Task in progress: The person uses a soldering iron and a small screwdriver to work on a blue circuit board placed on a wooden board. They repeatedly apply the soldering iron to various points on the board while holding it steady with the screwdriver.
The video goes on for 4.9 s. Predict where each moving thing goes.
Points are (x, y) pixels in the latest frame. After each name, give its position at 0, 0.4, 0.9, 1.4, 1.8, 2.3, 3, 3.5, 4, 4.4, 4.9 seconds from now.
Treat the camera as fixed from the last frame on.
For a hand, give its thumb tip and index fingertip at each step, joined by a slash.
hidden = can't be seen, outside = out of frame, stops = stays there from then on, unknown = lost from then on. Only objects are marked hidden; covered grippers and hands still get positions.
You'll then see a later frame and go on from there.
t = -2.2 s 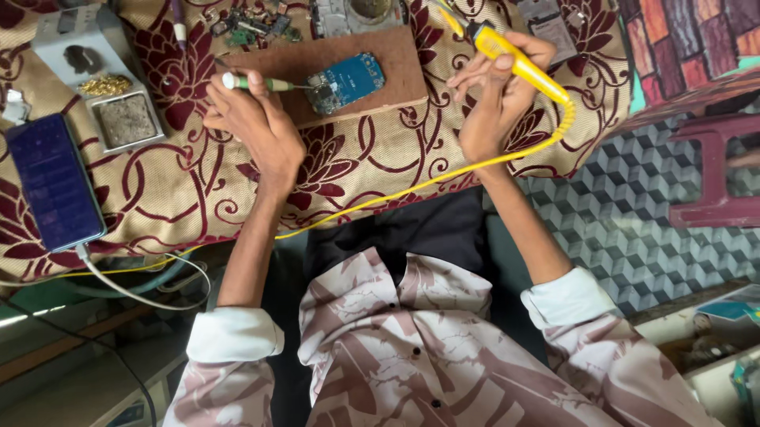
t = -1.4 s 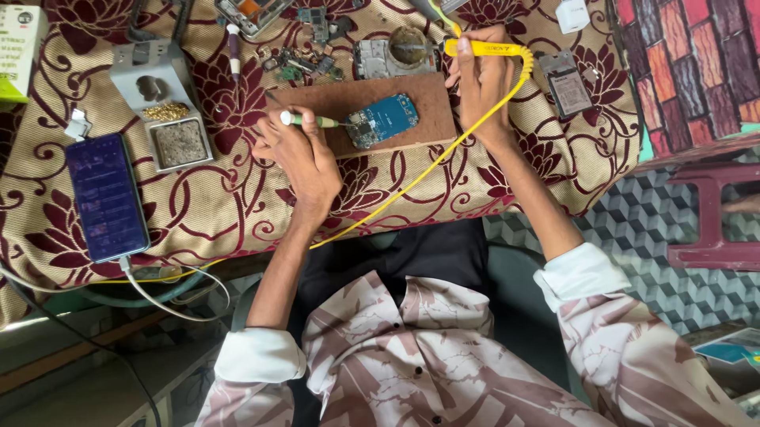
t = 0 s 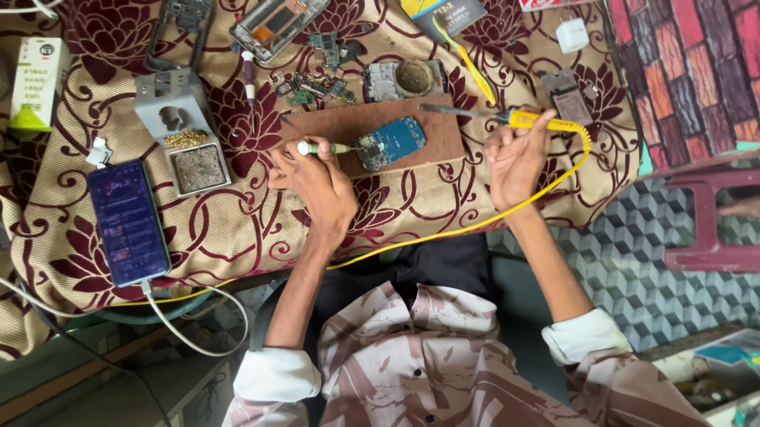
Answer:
yellow soldering iron: (525, 120) (479, 141) (470, 151) (465, 152) (468, 149) (465, 148) (464, 147) (463, 148) (466, 147) (465, 147) (461, 150)
right hand: (555, 115)/(523, 120) (500, 134)/(478, 134) (486, 147)/(470, 144) (481, 147)/(466, 146) (487, 142)/(470, 142) (481, 141)/(465, 143) (481, 140)/(465, 141) (480, 139)/(465, 142) (487, 138)/(468, 139) (483, 137)/(466, 139) (477, 142)/(461, 142)

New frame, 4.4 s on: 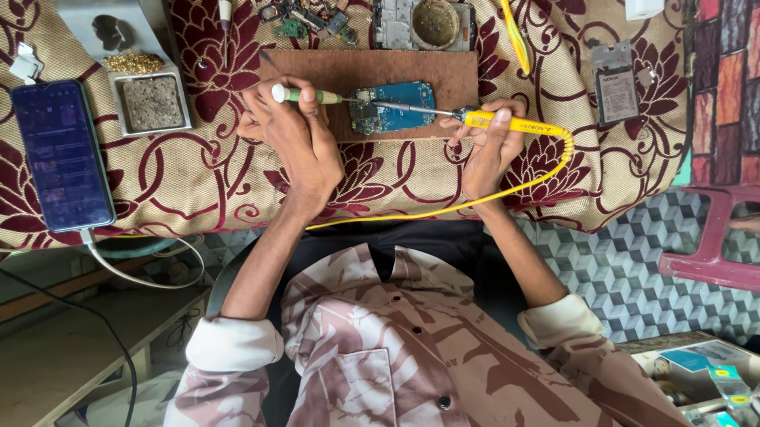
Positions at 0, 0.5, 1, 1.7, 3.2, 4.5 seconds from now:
yellow soldering iron: (482, 120) (477, 124) (475, 123) (474, 128) (565, 48) (545, 58)
small green screwdriver with white cap: (310, 96) (310, 96) (310, 95) (310, 94) (325, 87) (326, 87)
left hand: (308, 97)/(302, 89) (305, 98)/(301, 91) (308, 98)/(300, 91) (312, 101)/(298, 86) (326, 90)/(315, 80) (327, 90)/(316, 82)
right hand: (506, 112)/(486, 110) (498, 118)/(479, 114) (498, 117)/(480, 113) (490, 118)/(478, 117) (584, 41)/(570, 41) (570, 58)/(547, 48)

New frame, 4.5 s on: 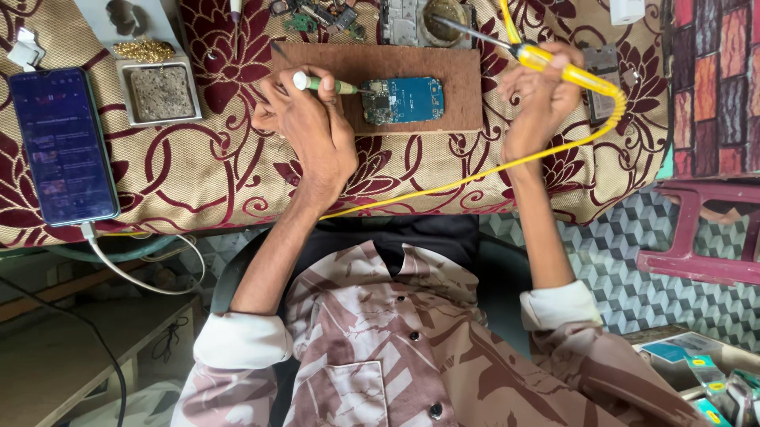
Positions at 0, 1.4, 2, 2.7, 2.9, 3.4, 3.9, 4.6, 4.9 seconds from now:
yellow soldering iron: (538, 59) (487, 118) (489, 115) (526, 115) (536, 132) (530, 108) (508, 107) (492, 111) (493, 112)
right hand: (562, 58)/(539, 50) (511, 114)/(488, 109) (515, 108)/(491, 105) (514, 128)/(512, 110) (532, 137)/(548, 128) (544, 101)/(537, 95) (530, 103)/(498, 99) (512, 105)/(484, 105) (516, 106)/(490, 106)

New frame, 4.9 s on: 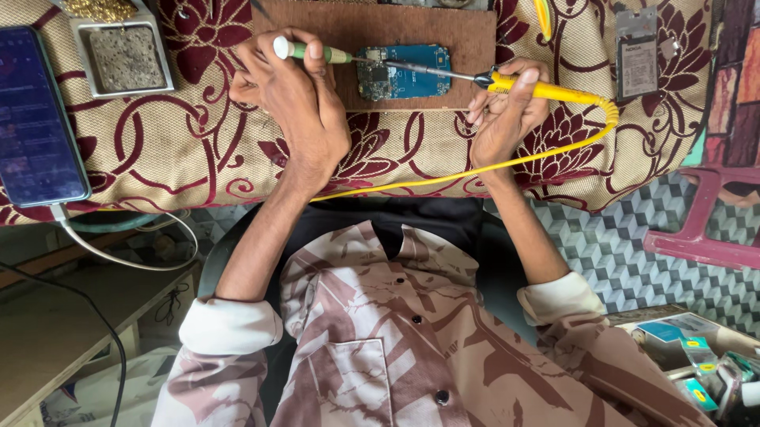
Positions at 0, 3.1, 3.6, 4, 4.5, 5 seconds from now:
yellow soldering iron: (508, 84) outside outside (510, 2) (459, 11) (460, 43)
small green screwdriver with white cap: (317, 52) (323, 50) (328, 52) (324, 60) (295, 65) (281, 69)
left hand: (326, 64)/(301, 42) (323, 50)/(316, 39) (324, 47)/(324, 47) (324, 57)/(318, 52) (289, 62)/(281, 52) (273, 62)/(269, 63)
right hand: (534, 79)/(505, 76) outside outside/(480, 6) outside/(484, 12) (407, 5)/outside (421, 40)/(442, 26)

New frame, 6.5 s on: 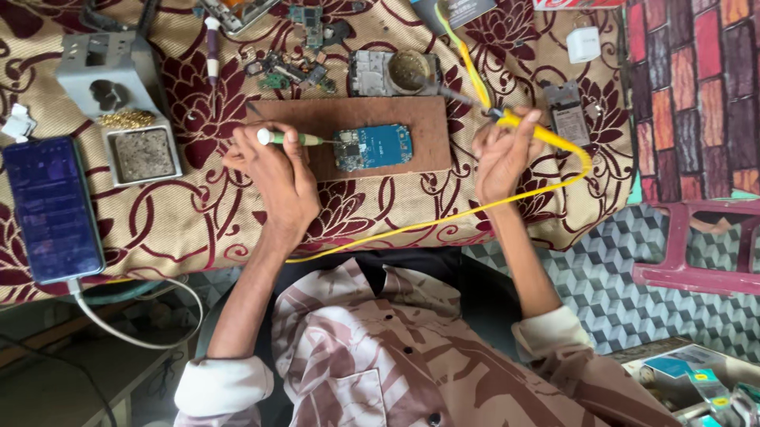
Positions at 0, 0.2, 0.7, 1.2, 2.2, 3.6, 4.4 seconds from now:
yellow soldering iron: (518, 123) (514, 110) (489, 118) (495, 116) (479, 119) (510, 95) (512, 89)
small green screwdriver with white cap: (293, 139) (294, 139) (293, 141) (296, 143) (296, 142) (306, 136) (308, 132)
left hand: (291, 134)/(286, 130) (290, 134)/(287, 131) (291, 137)/(286, 135) (292, 140)/(290, 138) (291, 140)/(288, 136) (302, 131)/(298, 128) (306, 129)/(303, 128)
right hand: (536, 118)/(516, 114) (511, 109)/(516, 104) (484, 123)/(495, 116) (495, 122)/(497, 111) (483, 126)/(478, 107) (519, 91)/(511, 84) (527, 100)/(515, 81)

